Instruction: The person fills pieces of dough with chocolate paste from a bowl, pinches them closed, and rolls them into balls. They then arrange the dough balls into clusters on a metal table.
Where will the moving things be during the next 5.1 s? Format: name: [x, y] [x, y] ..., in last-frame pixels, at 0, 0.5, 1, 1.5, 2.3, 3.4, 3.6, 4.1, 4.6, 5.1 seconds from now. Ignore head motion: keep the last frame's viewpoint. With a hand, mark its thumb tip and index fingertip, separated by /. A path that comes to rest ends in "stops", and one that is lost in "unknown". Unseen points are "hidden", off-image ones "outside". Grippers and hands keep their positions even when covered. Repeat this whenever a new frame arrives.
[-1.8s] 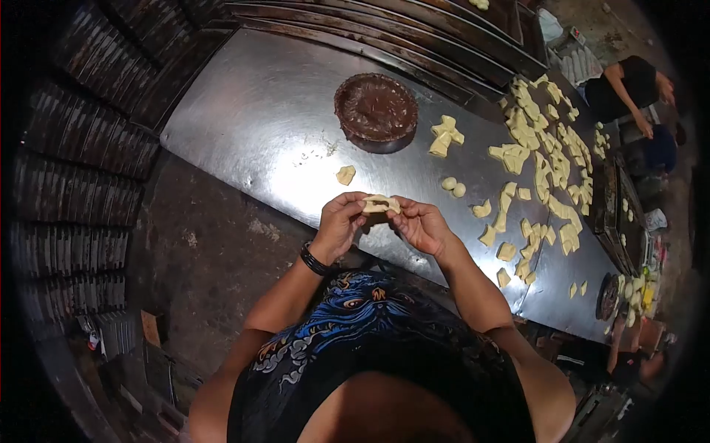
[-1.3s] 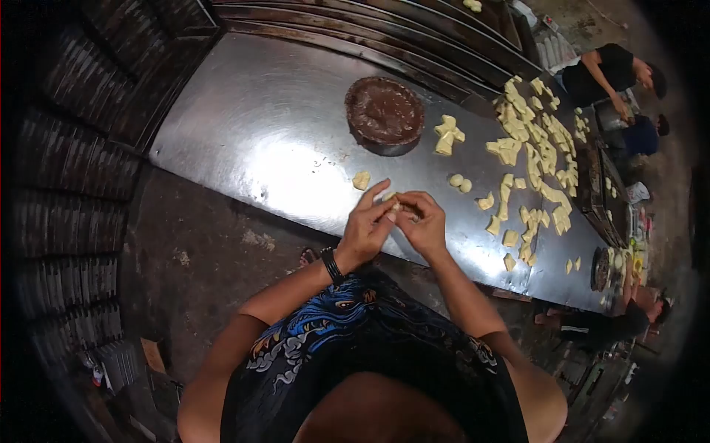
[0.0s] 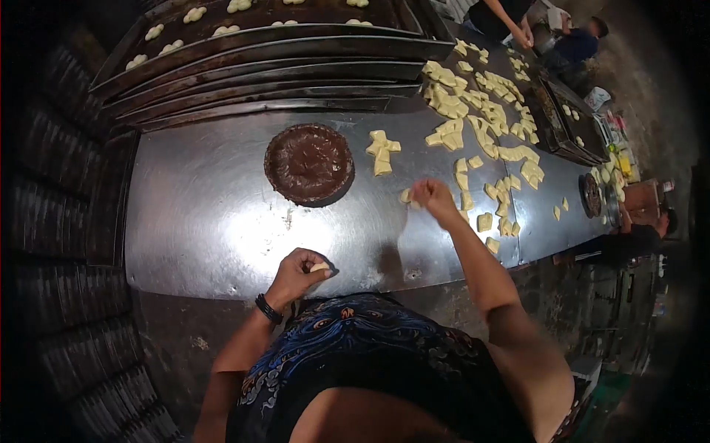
dough piece: [319, 267] [358, 245] [329, 253] [291, 180] [375, 252] hidden hidden [421, 185] stops
dough piece: [382, 166] [382, 166] [382, 166] [382, 166] [382, 166] [382, 166] [382, 166] [382, 166] [381, 161] [370, 308]
left hand: [331, 272]/[324, 266] [340, 224]/[353, 237] [294, 234]/[296, 217] [241, 204]/[260, 190] [362, 263]/[366, 252] [312, 278]/[311, 268] [325, 282]/[322, 272] [324, 271]/[321, 261] [294, 268]/[296, 258] [344, 279]/[344, 268]
right hand: [411, 195]/[413, 191] [373, 249]/[364, 227] [329, 251]/[307, 241] [292, 174]/[288, 174] [390, 245]/[377, 241] [400, 263]/[393, 259] [389, 228]/[388, 222] [417, 170]/[419, 174] [383, 167]/[393, 165] [376, 314]/[369, 304]

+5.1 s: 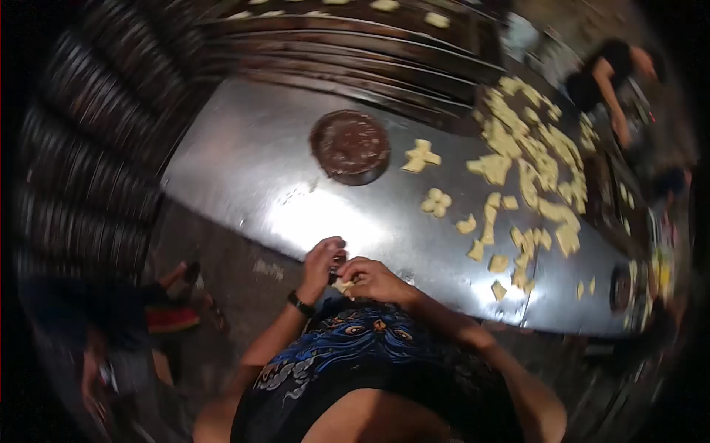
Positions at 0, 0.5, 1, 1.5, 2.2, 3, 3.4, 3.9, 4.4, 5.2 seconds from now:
dough piece: [345, 287] [358, 289] [331, 153] [332, 158] [398, 264] hidden hidden [476, 161] [466, 167] [453, 175]
dough piece: hidden hidden hidden hidden [433, 158] [433, 158] [433, 158] [433, 158] [427, 163] [358, 228]
left hand: [334, 248]/[339, 240] [346, 254]/[345, 244] [292, 172]/[303, 168] [293, 151]/[317, 150] [392, 274]/[396, 264] [360, 224]/[368, 220] [355, 247]/[361, 243] [337, 250]/[341, 245] [313, 196]/[321, 191] [332, 203]/[341, 191]
right hand: [347, 293]/[345, 280] [361, 290]/[353, 257] [333, 155]/[332, 147] [338, 156]/[332, 144] [404, 265]/[399, 250] [404, 238]/[405, 233] [425, 243]/[427, 238] [458, 163]/[468, 153] [430, 167]/[430, 153] [357, 225]/[344, 204]

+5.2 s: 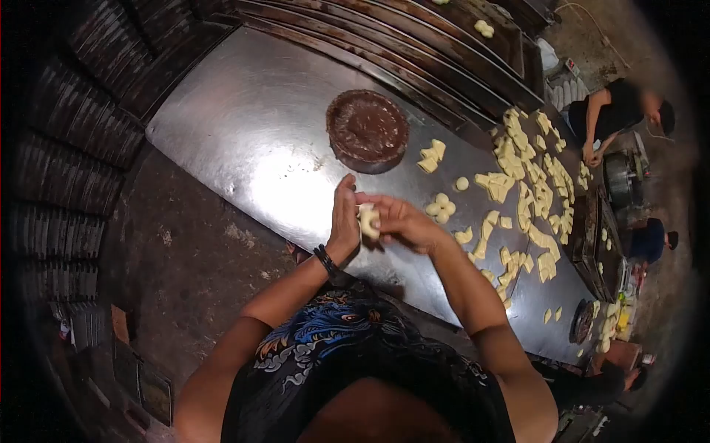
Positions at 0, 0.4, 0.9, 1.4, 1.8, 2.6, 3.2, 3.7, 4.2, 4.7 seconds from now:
dough piece: [368, 223] [364, 145] [382, 181] [390, 240] [373, 228] [441, 207] [478, 196] [468, 192] stops
dough piece: [427, 165] [427, 165] [427, 165] [427, 165] [427, 165] [427, 165] [427, 165] [428, 164] [395, 228] [361, 228]
left hand: [345, 191]/[353, 178] [305, 138]/[315, 137] [362, 172]/[375, 176] [375, 239]/[386, 235] [357, 233]/[374, 229] [314, 232]/[320, 227] [336, 236]/[340, 230] [333, 168]/[342, 169] [394, 204]/[388, 192] [334, 192]/[345, 186]
right hand: [373, 223]/[359, 195] [360, 146]/[355, 139] [391, 186]/[384, 162] [404, 239]/[399, 230] [384, 239]/[385, 229] [411, 253]/[411, 247] [476, 193]/[477, 193] [432, 166]/[441, 166] [393, 232]/[399, 219] [366, 221]/[351, 204]

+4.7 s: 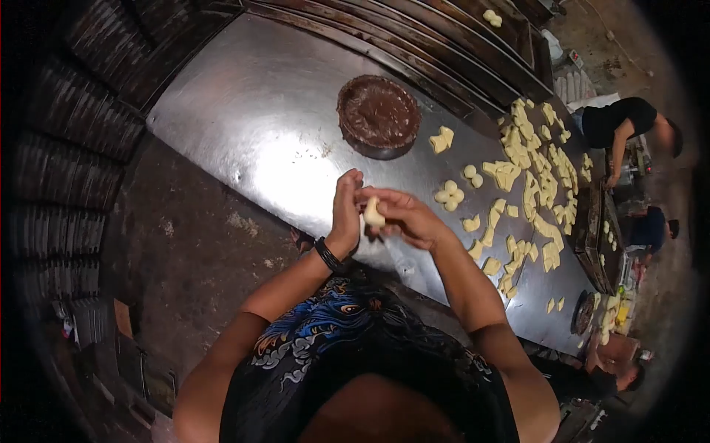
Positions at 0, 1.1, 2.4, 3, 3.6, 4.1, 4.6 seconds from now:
dough piece: [373, 215] [413, 206] [415, 255] [450, 204] [477, 162] hidden hidden
dough piece: [446, 133] [446, 133] [446, 133] [446, 133] [446, 133] [440, 143] [458, 104]
left hand: [345, 178]/[356, 172] [405, 195]/[411, 197] [334, 199]/[338, 198] [326, 199]/[325, 191] [338, 204]/[340, 196] [339, 208]/[338, 198] [335, 275]/[329, 267]
right hand: [379, 208]/[363, 191] [429, 213]/[415, 188] [410, 279]/[412, 274] [428, 239]/[429, 236] [476, 154]/[478, 160] [448, 143]/[439, 125] [468, 106]/[459, 101]

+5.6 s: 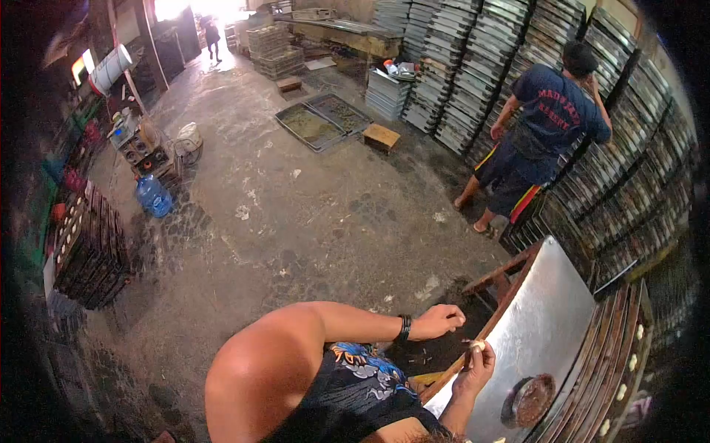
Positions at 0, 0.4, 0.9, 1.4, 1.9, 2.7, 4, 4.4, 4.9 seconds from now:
dough piece: [477, 346] [496, 365] [501, 359] [533, 388] [534, 391] [513, 371] hidden outside hidden
left hand: [463, 320]/[462, 322] [506, 353]/[505, 346] [526, 352]/[522, 355] [552, 352]/[538, 364] [547, 370]/[533, 386] [524, 366]/[519, 374] [487, 380]/[507, 370] stops
right hand: [477, 347]/[484, 342] [491, 366]/[496, 364] [514, 359]/[517, 353] [535, 390]/[537, 389] [535, 398]/[542, 392] [512, 380]/[516, 379] [425, 435]/[431, 439] outside outside

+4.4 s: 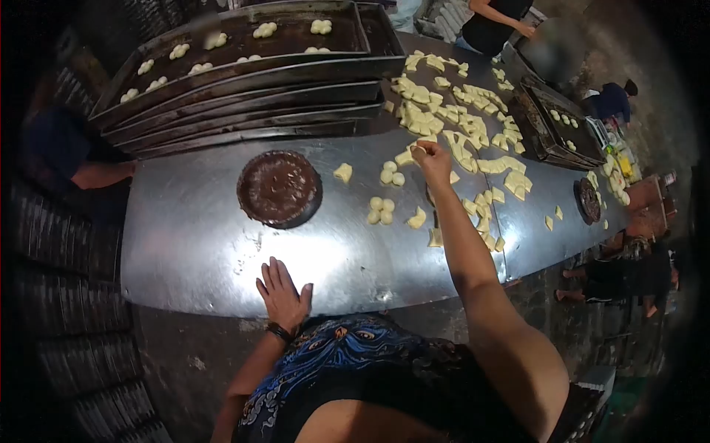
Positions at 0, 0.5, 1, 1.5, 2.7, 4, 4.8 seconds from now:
dough piece: [343, 172] [343, 172] [343, 172] [343, 172] [312, 263] [362, 270] [406, 263]
cluster of four dough balls: hidden [389, 167] [371, 67] [320, 266] stops
left hand: [309, 285]/[278, 263] [308, 285]/[282, 264] [305, 284]/[283, 265] [294, 285]/[282, 267] [273, 251]/[281, 240] [351, 281]/[355, 272] [304, 265]/[308, 258]
right hand: [412, 152]/[415, 152] [380, 170]/[393, 160] [367, 78]/[380, 44] [347, 231]/[350, 220] [300, 269]/[278, 252] [377, 266]/[364, 258] [389, 270]/[394, 269]

